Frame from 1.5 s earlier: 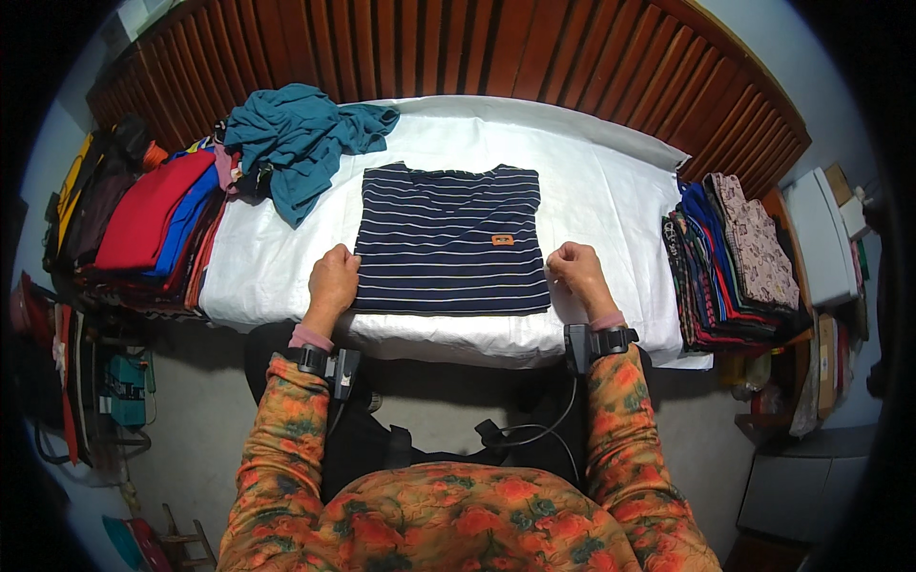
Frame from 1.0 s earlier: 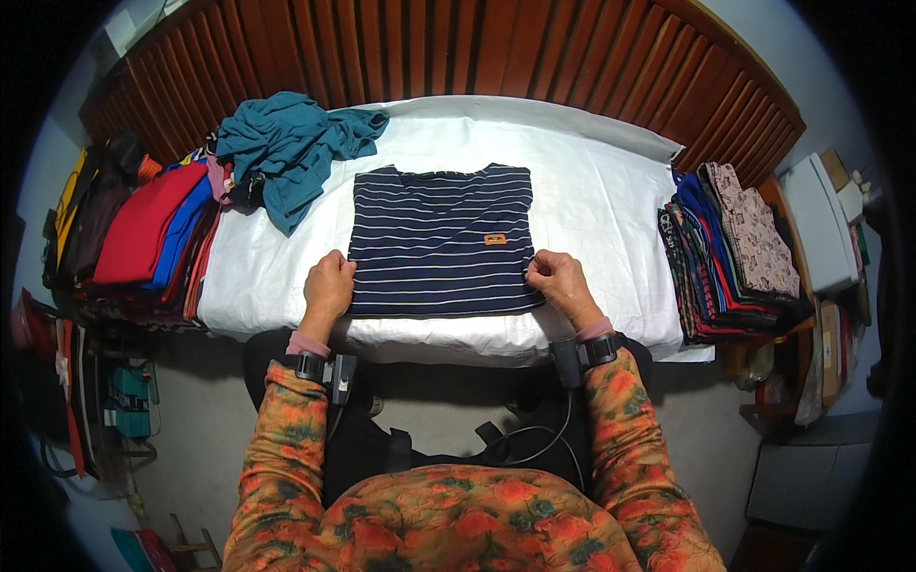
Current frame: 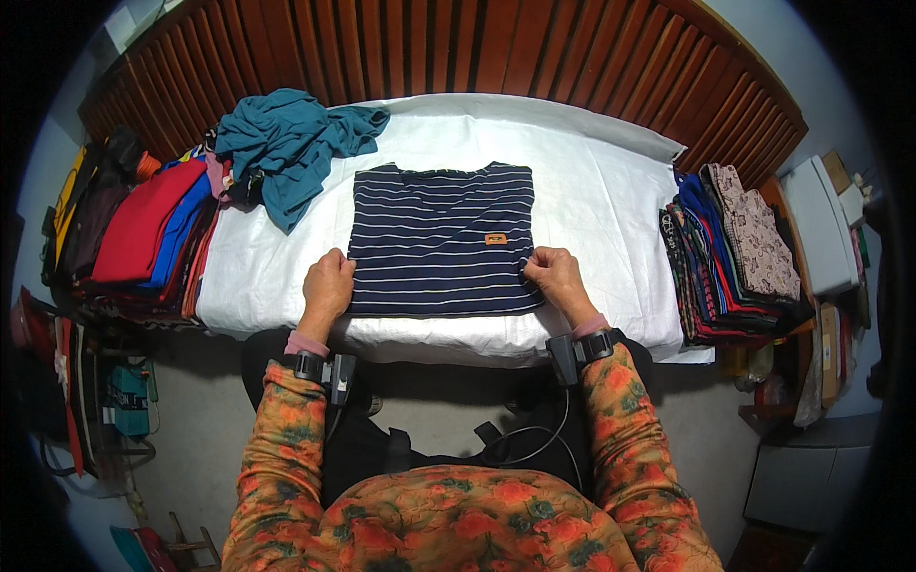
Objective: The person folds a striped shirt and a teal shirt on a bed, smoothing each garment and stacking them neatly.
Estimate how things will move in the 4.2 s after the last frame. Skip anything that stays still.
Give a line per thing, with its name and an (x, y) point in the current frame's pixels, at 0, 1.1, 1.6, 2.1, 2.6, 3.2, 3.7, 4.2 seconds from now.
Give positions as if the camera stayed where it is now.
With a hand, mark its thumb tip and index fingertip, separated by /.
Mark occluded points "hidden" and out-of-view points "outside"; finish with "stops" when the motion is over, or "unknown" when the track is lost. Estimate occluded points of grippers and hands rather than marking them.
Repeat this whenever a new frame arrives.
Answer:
left hand: (351, 262)/(342, 267) (353, 278)/(348, 287) (346, 275)/(342, 282) (357, 289)/(353, 297) (350, 307)/(339, 318) (353, 248)/(346, 256) stops
right hand: (529, 268)/(532, 274) (537, 276)/(541, 284) (544, 276)/(545, 281) (544, 283)/(551, 293) (544, 308)/(553, 313) (546, 250)/(550, 258) (534, 245)/(537, 254) (536, 236)/(543, 244)

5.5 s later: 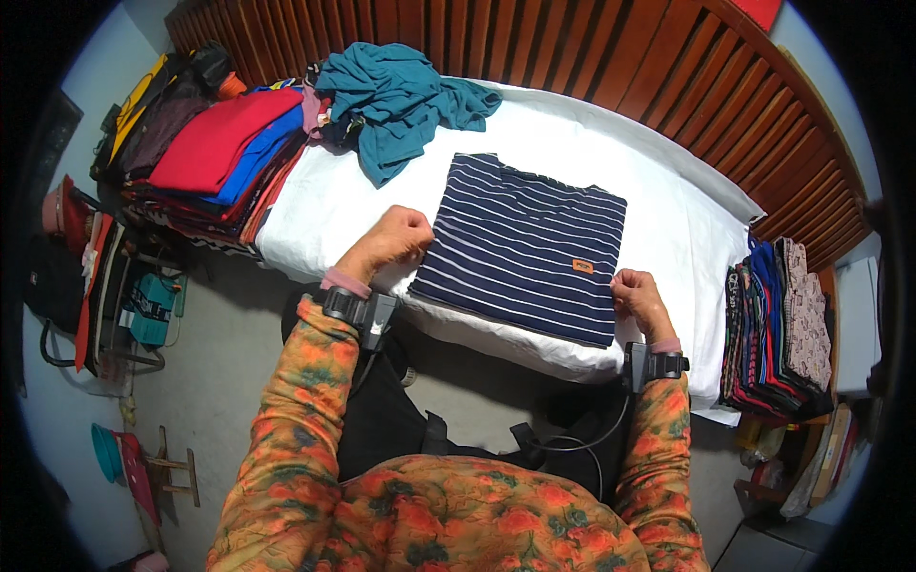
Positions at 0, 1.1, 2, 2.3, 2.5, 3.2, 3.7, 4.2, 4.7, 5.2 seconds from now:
left hand: (431, 237)/(427, 244) (422, 262)/(414, 265) (406, 254)/(402, 261) (419, 237)/(415, 248) (429, 228)/(424, 241) (430, 230)/(427, 239) (430, 231)/(429, 241) (421, 226)/(414, 234) (420, 220)/(418, 229) (433, 213)/(430, 223)
right hand: (608, 284)/(613, 290) (601, 291)/(606, 302) (616, 296)/(616, 302) (618, 281)/(613, 292) (614, 278)/(613, 290) (606, 276)/(608, 284) (606, 275)/(610, 286) (627, 281)/(628, 286) (622, 272)/(620, 283) (613, 265)/(615, 277)

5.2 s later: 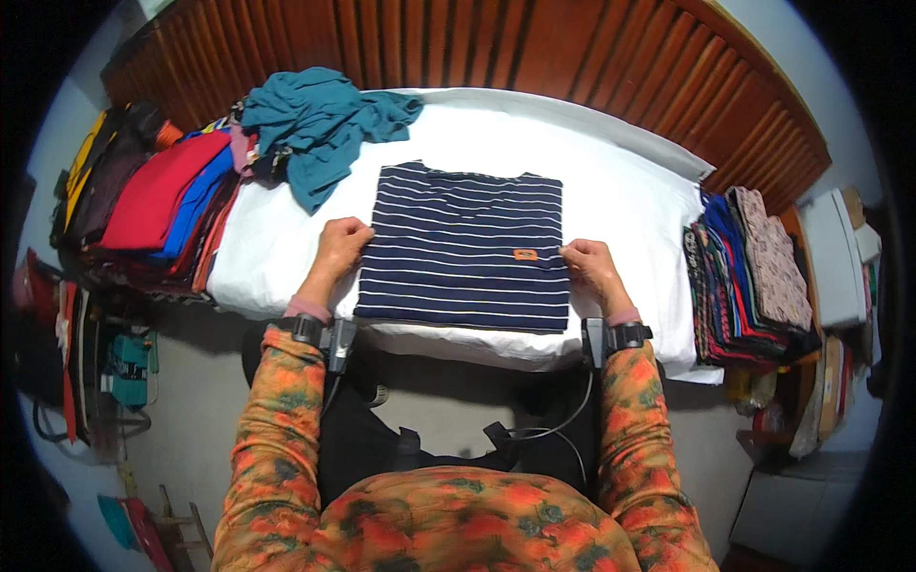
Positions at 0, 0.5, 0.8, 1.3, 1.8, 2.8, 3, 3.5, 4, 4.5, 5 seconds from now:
left hand: (370, 230)/(369, 240) (370, 231)/(370, 240) (362, 229)/(358, 236) (390, 233)/(389, 206) unknown
right hand: (560, 248)/(563, 260) (556, 247)/(562, 257) (569, 254)/(571, 261) (548, 247)/(556, 220) (500, 276)/(524, 227) (486, 294)/(498, 247) (504, 258)/(521, 214) (512, 240)/(529, 202) (510, 228)/(534, 193) (537, 195)/(538, 172) (546, 208)/(548, 197)

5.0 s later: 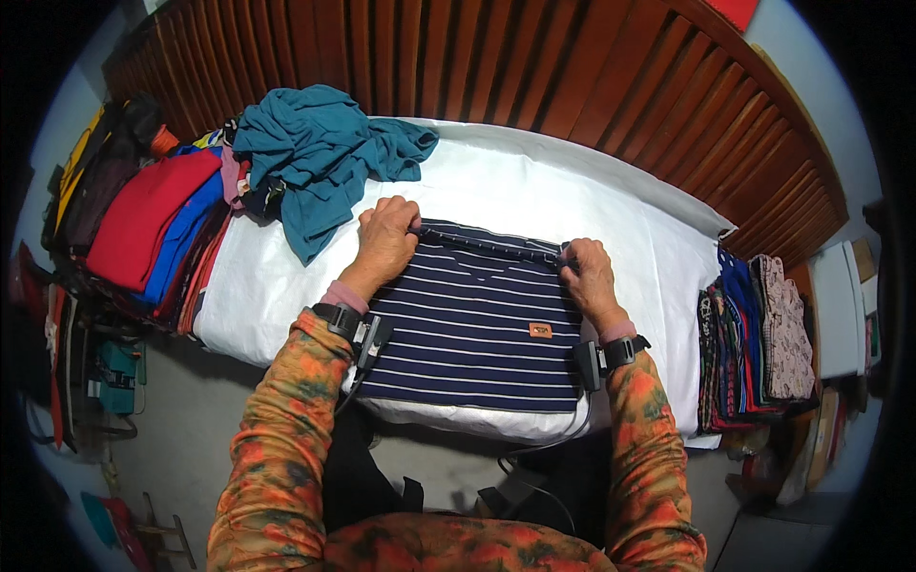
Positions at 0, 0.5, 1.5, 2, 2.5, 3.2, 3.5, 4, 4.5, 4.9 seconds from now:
left hand: (408, 236)/(414, 228) (397, 267)/(410, 255) (457, 294)/(471, 265) (481, 328)/(469, 264) (469, 320)/(444, 253) (435, 290)/(431, 249) (426, 275)/(423, 264) (424, 269)/(419, 259) (423, 274)/(419, 257) (430, 275)/(424, 262)
right hand: (564, 269)/(567, 258) (569, 296)/(567, 287) (519, 314)/(512, 276) (490, 325)/(505, 273) (508, 319)/(536, 269) (543, 304)/(548, 273) (551, 291)/(554, 276) (553, 287)/(560, 280) stops

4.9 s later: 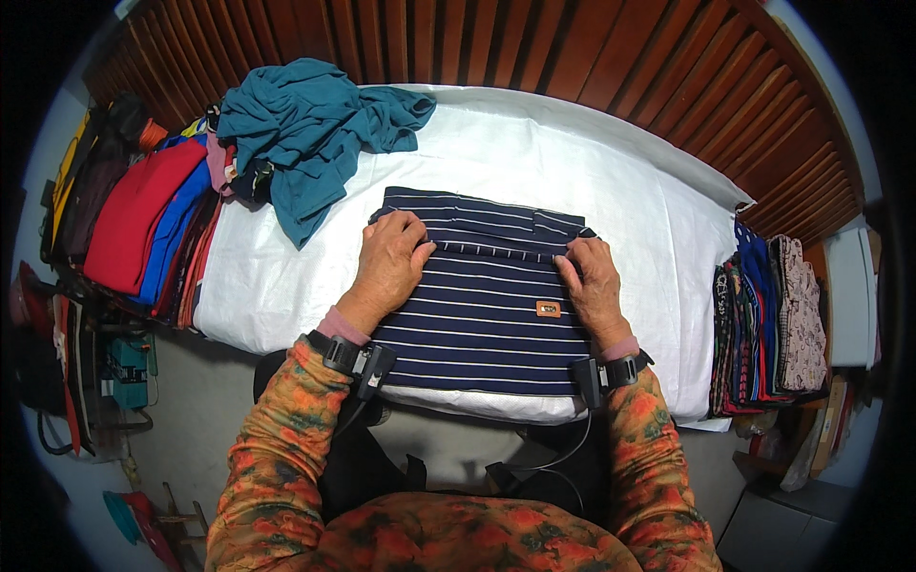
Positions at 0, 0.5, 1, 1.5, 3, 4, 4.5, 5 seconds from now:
left hand: (431, 250)/(424, 237) (425, 249)/(423, 234) (429, 256)/(432, 234) (447, 259)/(457, 244) (426, 240)/(426, 237) (407, 243)/(414, 228) (415, 231)/(411, 224) (422, 184)/(413, 179)
right hand: (559, 261)/(569, 257) (561, 262)/(569, 254) (561, 268)/(566, 254) (545, 272)/(539, 262) (564, 261)/(566, 253) (570, 267)/(573, 257) (581, 256)/(581, 242) (568, 211)/(574, 205)

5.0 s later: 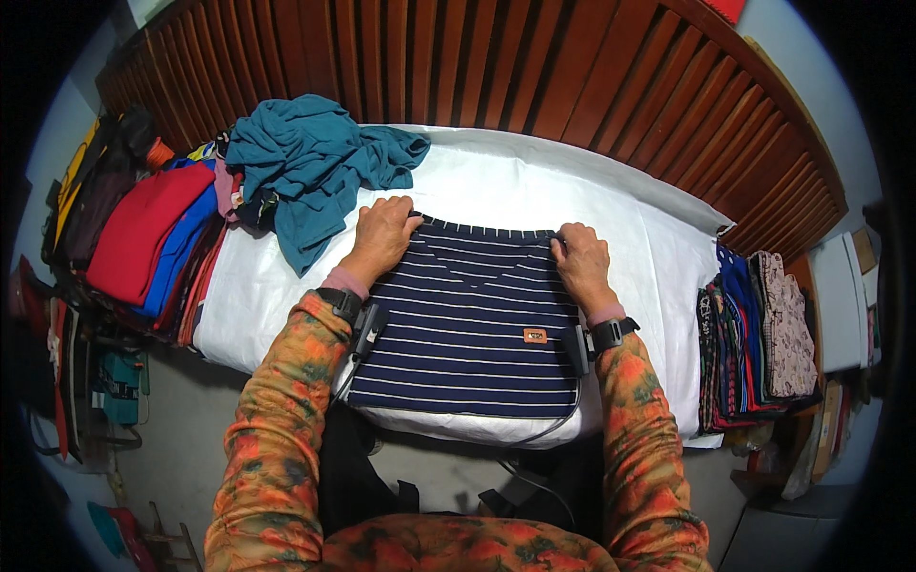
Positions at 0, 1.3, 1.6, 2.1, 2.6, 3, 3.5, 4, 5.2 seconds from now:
left hand: (417, 220)/(408, 215) (453, 286)/(427, 233) (449, 287)/(426, 237) (453, 328)/(430, 275) (464, 343)/(445, 291) (472, 372)/(460, 321) (430, 358)/(409, 312) (403, 352)/(373, 313) (373, 347)/(348, 342)
right hand: (553, 244)/(559, 239) (506, 293)/(532, 242) (513, 285)/(534, 242) (498, 331)/(527, 287) (490, 345)/(511, 300) (476, 365)/(491, 322) (524, 353)/(556, 320) (546, 355)/(576, 327) (562, 355)/(575, 363)

